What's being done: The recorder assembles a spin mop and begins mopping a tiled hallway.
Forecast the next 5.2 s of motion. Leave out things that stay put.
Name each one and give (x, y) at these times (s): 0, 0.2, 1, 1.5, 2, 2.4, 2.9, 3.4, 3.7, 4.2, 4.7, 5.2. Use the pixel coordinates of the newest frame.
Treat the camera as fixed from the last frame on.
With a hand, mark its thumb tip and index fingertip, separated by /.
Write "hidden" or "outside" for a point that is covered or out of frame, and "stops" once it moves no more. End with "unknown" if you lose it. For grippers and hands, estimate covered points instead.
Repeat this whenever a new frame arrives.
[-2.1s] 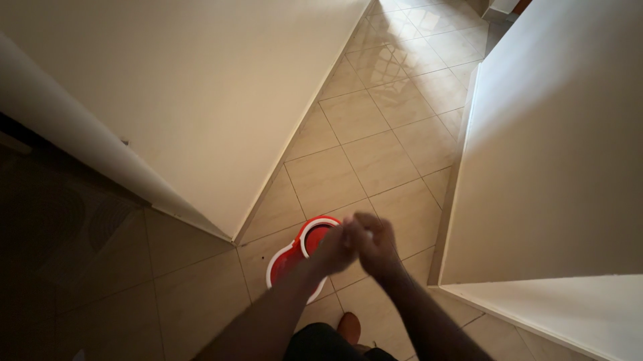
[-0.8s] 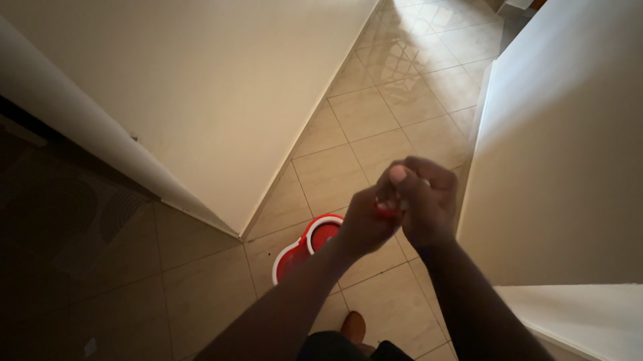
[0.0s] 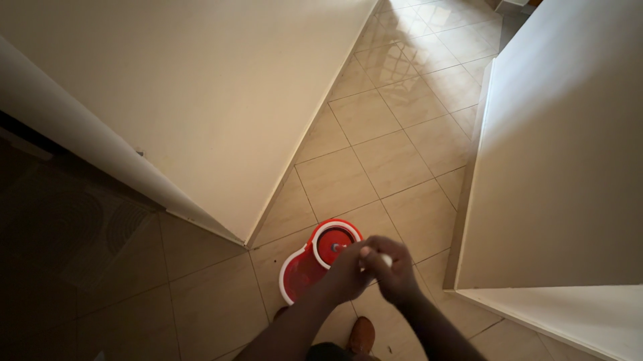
red and white spin mop: (347, 251) (345, 257) (400, 229) (419, 162) (424, 141) (434, 104) (430, 89) (415, 129) (422, 125) (436, 105) (420, 146) (413, 134)
left hand: (377, 266)/(379, 258) (371, 275)/(380, 265) (429, 239)/(416, 230) (441, 168)/(421, 146) (425, 163)/(412, 154) (434, 128)/(416, 146) (441, 99)/(426, 119) (427, 144)/(415, 144) (400, 173)/(392, 165) (414, 149)/(411, 139) (412, 181)/(387, 170) (407, 167)/(401, 168)
right hand: (366, 251)/(364, 263) (354, 265)/(356, 266) (373, 243)/(380, 230) (421, 163)/(400, 160) (427, 84)/(439, 86) outside/(486, 6) outside (409, 93)/(415, 109) (445, 51)/(452, 67) (413, 112)/(407, 115) (443, 84)/(433, 109) (447, 61)/(433, 93)

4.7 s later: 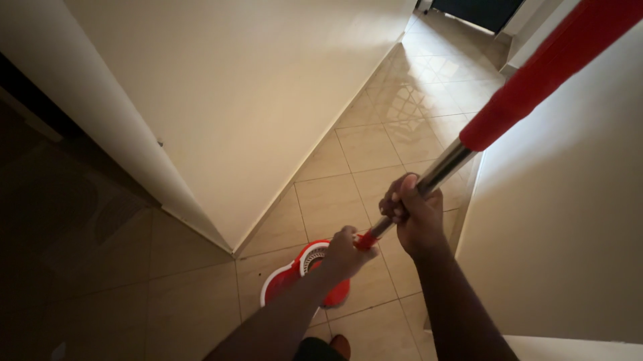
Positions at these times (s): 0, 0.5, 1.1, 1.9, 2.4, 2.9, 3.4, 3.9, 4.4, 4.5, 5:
red and white spin mop: (387, 223) (380, 213) (379, 211) (405, 199) (464, 167) (491, 188) (484, 191) (477, 171) (500, 154) (504, 151) (499, 130)
left hand: (377, 251)/(354, 231) (373, 237)/(367, 235) (370, 234)/(363, 225) (405, 217)/(390, 219) (444, 194)/(437, 193) (492, 205)/(472, 215) (487, 207)/(477, 207) (474, 184)/(461, 186) (498, 166)/(484, 169) (505, 162)/(490, 166) (499, 142)/(490, 145)
right hand: (412, 178)/(400, 198) (417, 161)/(400, 186) (405, 157)/(393, 184) (425, 154)/(420, 169) (456, 154)/(453, 168) (520, 143)/(510, 155) (506, 150)/(504, 170) (519, 130)/(514, 142) (536, 121)/(530, 130) (534, 121)/(528, 129) (520, 103)/(516, 107)

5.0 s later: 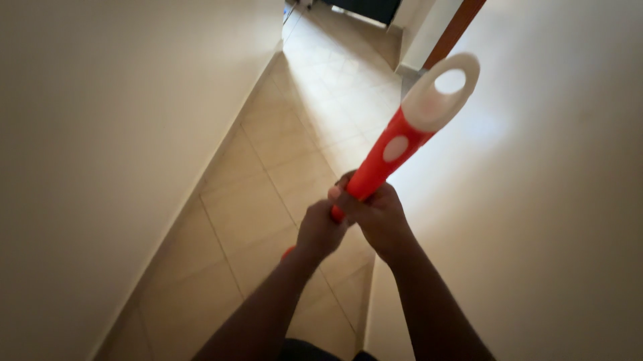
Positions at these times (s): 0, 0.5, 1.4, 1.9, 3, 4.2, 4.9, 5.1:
red and white spin mop: (339, 212) (311, 179) (304, 107) (311, 92) (325, 48) outside outside outside
left hand: (354, 213)/(348, 213) (330, 185)/(324, 192) (319, 122)/(311, 126) (313, 118)/(310, 112) (317, 78)/(316, 73) (347, 5)/(347, 10) outside outside
right hand: (337, 193)/(339, 193) (307, 152)/(310, 154) (302, 68)/(310, 72) (325, 37)/(330, 43) (335, 4)/(337, 10) outside outside outside

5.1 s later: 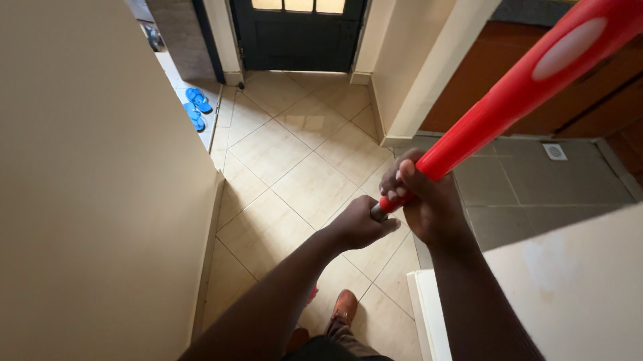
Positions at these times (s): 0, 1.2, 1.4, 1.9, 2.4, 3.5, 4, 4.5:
red and white spin mop: (386, 205) (355, 65) (344, 54) (322, 32) (321, 5) outside outside outside
left hand: (397, 225)/(378, 229) (364, 94)/(352, 96) (345, 97)/(340, 94) (335, 67)/(319, 78) (334, 39)/(324, 50) outside outside outside
right hand: (408, 164)/(404, 175) (373, 6)/(376, 27) outside/(365, 6) outside outside outside outside outside

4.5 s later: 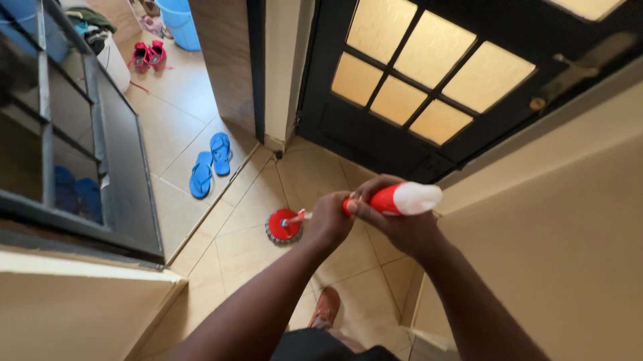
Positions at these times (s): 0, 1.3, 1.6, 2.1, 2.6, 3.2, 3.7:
red and white spin mop: (348, 207) (418, 178) (461, 220) (454, 236) (354, 220) (358, 232) (451, 241)
left hand: (355, 206)/(355, 202) (422, 187)/(424, 184) (463, 235)/(457, 225) (451, 246)/(447, 245) (351, 228)/(350, 224) (364, 233)/(357, 230) (445, 249)/(444, 247)
right hand: (352, 207)/(361, 203) (431, 180)/(431, 174) (480, 220)/(480, 209) (500, 248)/(504, 235) (381, 234)/(381, 225) (389, 250)/(386, 241) (490, 255)/(493, 248)

